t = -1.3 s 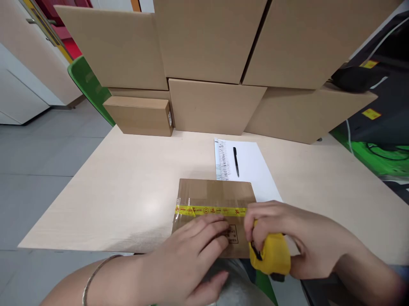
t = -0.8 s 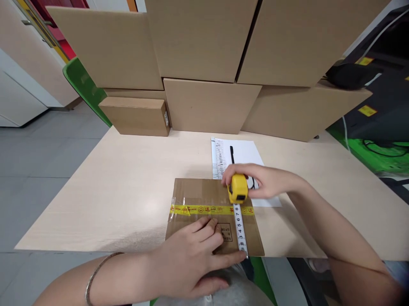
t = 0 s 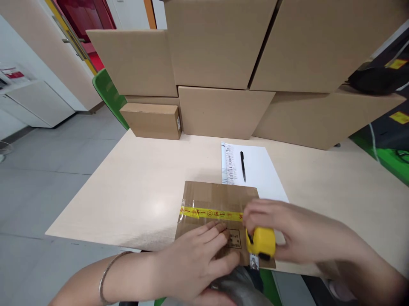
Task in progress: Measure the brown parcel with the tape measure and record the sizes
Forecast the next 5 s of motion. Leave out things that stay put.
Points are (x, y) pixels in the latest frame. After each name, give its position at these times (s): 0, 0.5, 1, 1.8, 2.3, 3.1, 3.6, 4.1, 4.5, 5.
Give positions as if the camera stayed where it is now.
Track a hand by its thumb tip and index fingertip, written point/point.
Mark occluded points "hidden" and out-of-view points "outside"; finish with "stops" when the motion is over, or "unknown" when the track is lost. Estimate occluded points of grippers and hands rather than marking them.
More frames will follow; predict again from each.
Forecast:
brown parcel with yellow tape: (222, 221) (221, 222) (230, 206) (229, 209) (227, 209) (223, 208) (220, 220) (220, 220) (220, 220) (219, 227)
yellow tape measure: (262, 242) (288, 221) (325, 193) (278, 196) (303, 201) (202, 184) (249, 214) (239, 210) stops
black pen: (243, 166) (243, 166) (243, 166) (243, 166) (243, 166) (243, 166) (243, 166) (243, 166) (243, 164) (265, 172)
left hand: outside/(245, 257) (182, 197)/(195, 180) (184, 236)/(183, 182) (184, 240)/(187, 197) (183, 240)/(187, 198) (183, 232)/(182, 182) (185, 187)/(193, 183) unknown
right hand: (268, 245)/(253, 242) (284, 228)/(278, 216) (303, 199)/(309, 166) (284, 209)/(271, 187) (308, 214)/(296, 193) (213, 194)/(201, 170) (248, 213)/(253, 197) (241, 207)/(247, 204) (239, 172)/(246, 179) (236, 174)/(244, 176)

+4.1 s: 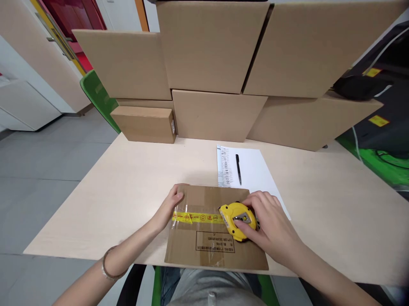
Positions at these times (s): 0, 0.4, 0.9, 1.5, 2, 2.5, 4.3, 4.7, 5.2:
yellow tape measure: (239, 220) (240, 224) (240, 224) (240, 224) (240, 224) (240, 224) (181, 204) (233, 203) (274, 206)
black pen: (238, 168) (239, 166) (260, 174) (254, 176) (254, 177) (255, 176) (244, 175) stops
right hand: (239, 213)/(245, 209) (235, 175)/(242, 182) (232, 177)/(240, 179) (230, 180)/(230, 181) (230, 181)/(229, 181) (229, 181)/(229, 181) (185, 210)/(178, 192) (234, 208)/(229, 191) (272, 212)/(266, 196)

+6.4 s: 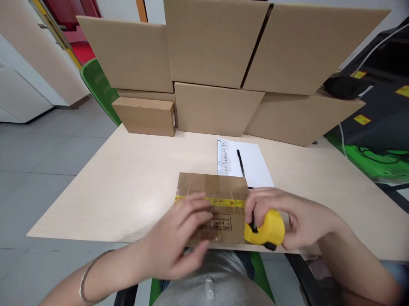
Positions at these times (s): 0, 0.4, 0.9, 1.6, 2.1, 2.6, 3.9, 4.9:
brown parcel with yellow tape: (213, 207) (214, 207) (215, 207) (214, 207) (215, 209) (224, 197) (223, 198) (218, 208)
yellow tape measure: (266, 229) (250, 225) (236, 161) (252, 245) (272, 212) (316, 181) (294, 189) (281, 163)
left hand: (202, 237)/(218, 215) (229, 272)/(241, 242) (236, 279)/(246, 241) (239, 290)/(228, 240) (177, 187)/(185, 169) (184, 220)/(185, 182) (183, 222)/(185, 186) (179, 180)/(185, 173)
right hand: (274, 230)/(260, 231) (255, 227)/(243, 227) (241, 165)/(228, 163) (259, 245)/(247, 242) (271, 221)/(264, 206) (304, 190)/(302, 170) (296, 201)/(287, 183) (266, 170)/(279, 149)

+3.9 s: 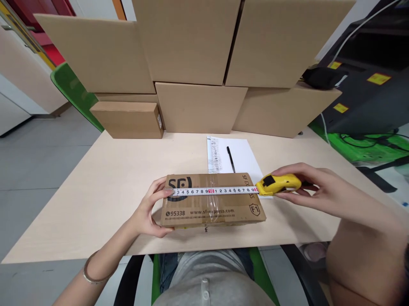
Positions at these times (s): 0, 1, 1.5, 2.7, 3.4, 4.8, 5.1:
brown parcel with yellow tape: (212, 200) (206, 211) hidden (208, 210) (207, 209) (207, 208) (204, 206)
yellow tape measure: (279, 184) (257, 162) (225, 205) (228, 210) stops
black pen: (231, 160) (231, 160) (231, 160) (241, 162) (241, 163) (227, 154) (222, 159)
left hand: (172, 229)/(172, 192) (165, 185)/(173, 177) unknown
right hand: (281, 195)/(272, 179) (248, 169)/(260, 146) (225, 190)/(231, 186) (219, 168)/(218, 168) (219, 170)/(217, 168) (225, 166)/(228, 169) (235, 160)/(239, 170)

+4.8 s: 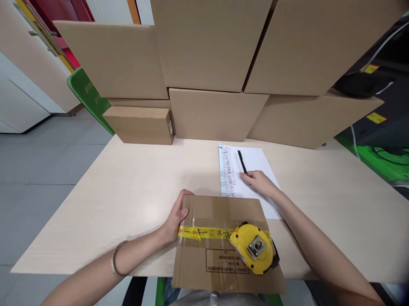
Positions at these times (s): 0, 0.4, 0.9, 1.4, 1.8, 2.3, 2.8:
brown parcel with yellow tape: (226, 241) (224, 238) (221, 238) (220, 248) (217, 242) (222, 240) (226, 246)
yellow tape measure: (253, 247) (253, 247) (245, 244) (189, 212) (287, 209) (284, 212) (241, 228)
black pen: (243, 167) (242, 177) stops
left hand: (187, 208)/(193, 201) (186, 205)/(191, 199) (185, 203)/(197, 200) (179, 199)/(189, 201) (183, 206)/(191, 202) (183, 205)/(190, 201) (160, 204)/(179, 184)
right hand: (238, 178)/(242, 181) (253, 174)/(256, 185) (243, 254)/(243, 224) (188, 221)/(179, 199) (281, 216)/(276, 201) (276, 218)/(271, 204) (238, 226)/(228, 219)

